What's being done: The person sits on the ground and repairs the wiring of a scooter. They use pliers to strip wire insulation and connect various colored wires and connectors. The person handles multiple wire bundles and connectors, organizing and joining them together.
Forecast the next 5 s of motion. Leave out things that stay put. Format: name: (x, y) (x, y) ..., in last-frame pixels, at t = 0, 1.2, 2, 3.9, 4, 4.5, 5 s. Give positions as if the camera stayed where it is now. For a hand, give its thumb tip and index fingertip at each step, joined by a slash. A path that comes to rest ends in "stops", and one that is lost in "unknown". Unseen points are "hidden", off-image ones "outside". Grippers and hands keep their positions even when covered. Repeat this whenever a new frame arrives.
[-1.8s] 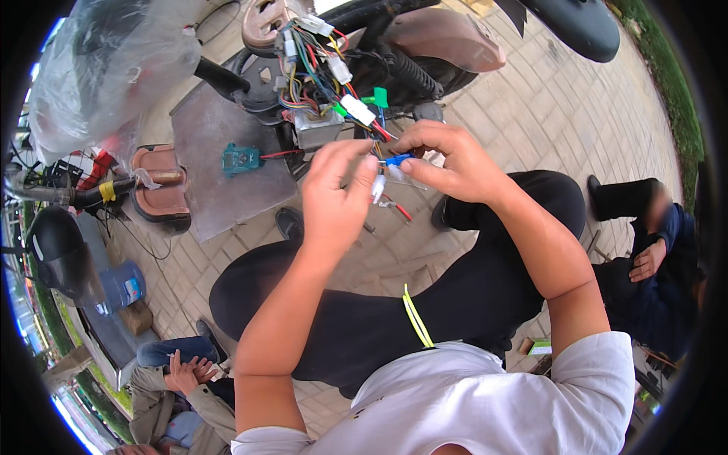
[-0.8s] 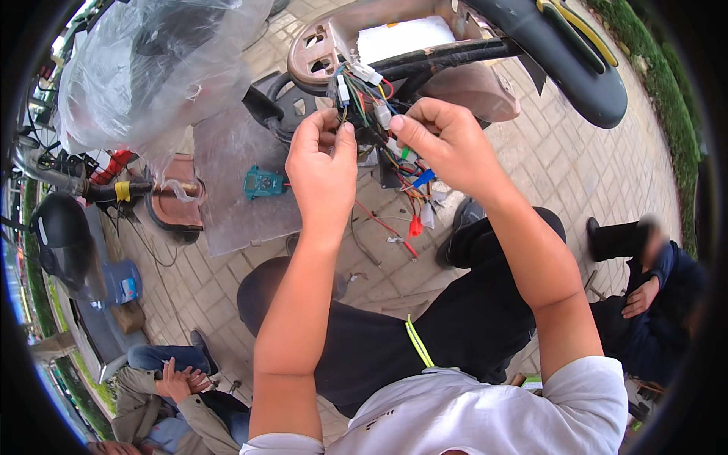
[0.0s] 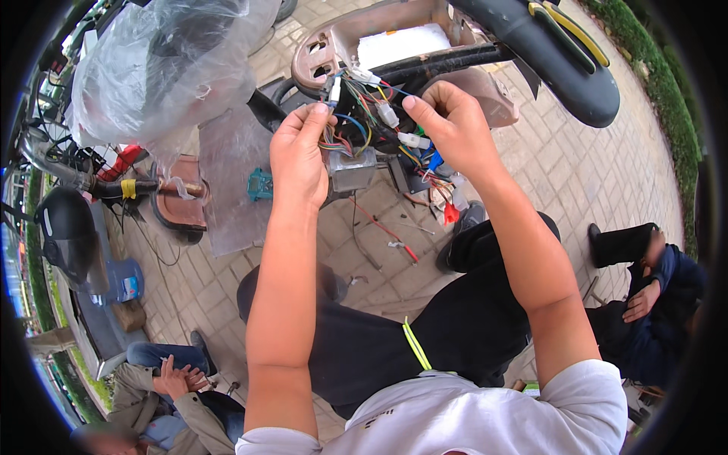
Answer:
multicolored wiring harness with connectors: (370, 119) (343, 117) (335, 104) (359, 131) stops
left hand: (321, 105)/(324, 109) (330, 66)/(321, 81) (333, 46)/(309, 51) (350, 135)/(344, 128) (348, 135)/(343, 129) (344, 135)/(341, 130) (335, 134)/(336, 131)
right hand: (405, 104)/(424, 120) (358, 134)/(380, 102) (335, 94)/(336, 111) (369, 128)/(377, 118) (374, 121)/(385, 118) (375, 134)/(371, 128) (361, 125)/(365, 131)

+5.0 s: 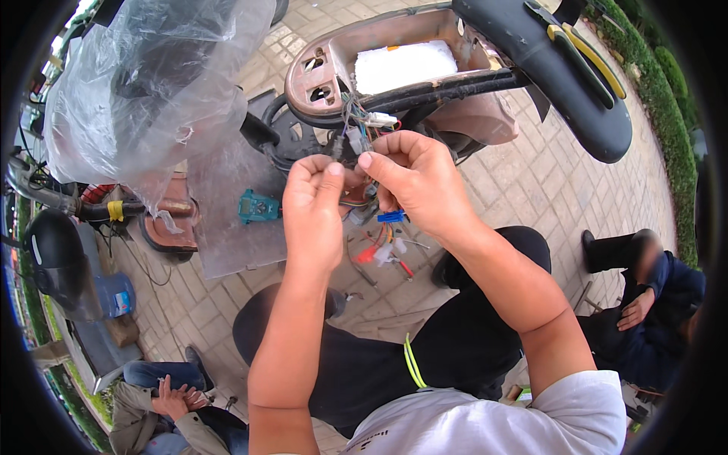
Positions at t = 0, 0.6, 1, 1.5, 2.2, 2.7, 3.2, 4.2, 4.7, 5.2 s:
multicolored wiring harness with connectors: (359, 157) (355, 158) (354, 158) (361, 154) (374, 156) (381, 152) (386, 187) (375, 172) stops
short wire pigtail with white connector: (354, 296) (354, 296) (354, 296) (354, 296) (354, 296) (354, 296) (354, 296) (354, 296) (347, 294) (404, 298)
left hand: (335, 163)/(334, 158) (325, 162)/(329, 158) (329, 160)/(335, 149) (351, 143)/(351, 139) (348, 100)/(353, 118) (353, 123)/(352, 145) (335, 113)/(352, 125) (176, 294)/(189, 258) (242, 300)/(243, 278) (386, 294)/(388, 274)
right hand: (365, 157)/(368, 162) (385, 160)/(363, 152) (379, 167)/(358, 158) (378, 172)/(358, 153) (372, 138)/(367, 91) (386, 128)/(378, 91) (427, 149)/(434, 109) (372, 311)/(370, 308) (359, 302)/(360, 299) (421, 302)/(412, 296)

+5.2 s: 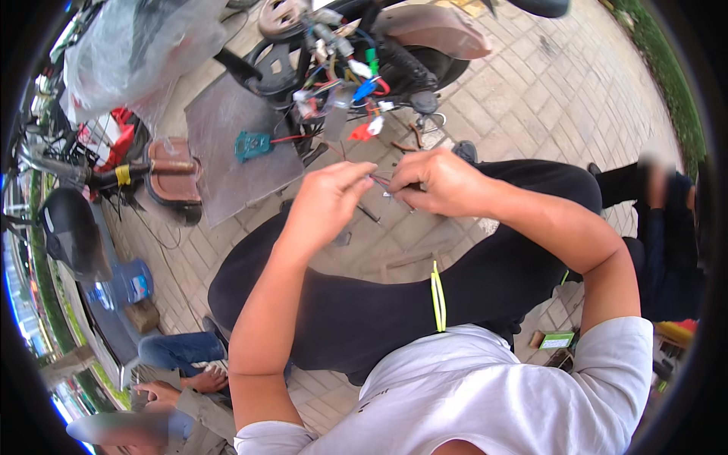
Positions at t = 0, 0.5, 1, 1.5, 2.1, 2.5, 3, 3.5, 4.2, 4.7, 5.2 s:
short wire pigtail with white connector: (382, 183) (416, 128) (391, 104) (390, 112) (394, 104) (396, 97) (302, 87) (316, 92) (319, 101) (325, 86) hidden
yellow and black cutting pliers: outside outside outside outside outside outside (410, 95) (386, 103) (385, 107) (387, 116) (412, 88)
left hand: (366, 184)/(367, 168) (377, 128)/(386, 121) (379, 132)/(379, 123) (390, 151)/(394, 139) (400, 103)/(398, 116) (397, 94)/(403, 83) (312, 92)/(321, 87) (326, 103)/(329, 96) (333, 107)/(334, 96) (362, 109)/(347, 124) (313, 79)/(300, 89)
right hand: (405, 195)/(395, 189) (432, 140)/(426, 127) (401, 118)/(395, 122) (394, 126)/(395, 122) outside outside (403, 140)/(409, 125) (410, 122)/(394, 97) (413, 123)/(396, 101) (409, 142)/(392, 115) (415, 132)/(400, 124)

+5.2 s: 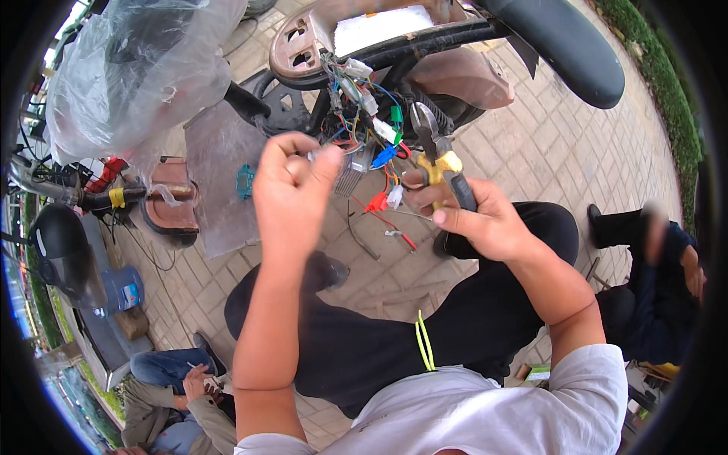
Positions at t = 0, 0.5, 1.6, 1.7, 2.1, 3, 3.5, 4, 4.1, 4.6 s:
yellow and black cutting pliers: (439, 163) (428, 102) (419, 103) (418, 104) (415, 105) (396, 39) (338, 29) (351, 16) stops
left hand: (334, 148)/(316, 155) (360, 107)/(345, 108) (363, 107)/(357, 103) (364, 106)/(360, 105) (363, 107)/(357, 106) (345, 87)/(325, 69) (323, 68)/(318, 63) (341, 68)/(337, 56) (345, 64)/(341, 54) (339, 60)/(337, 65)
right hand: (438, 216)/(422, 203) (469, 136)/(465, 119) (474, 147)/(475, 135) (471, 146)/(473, 137) (468, 144)/(474, 137) (388, 82)/(400, 54) (356, 62)/(368, 45) (361, 53)/(376, 35) stops

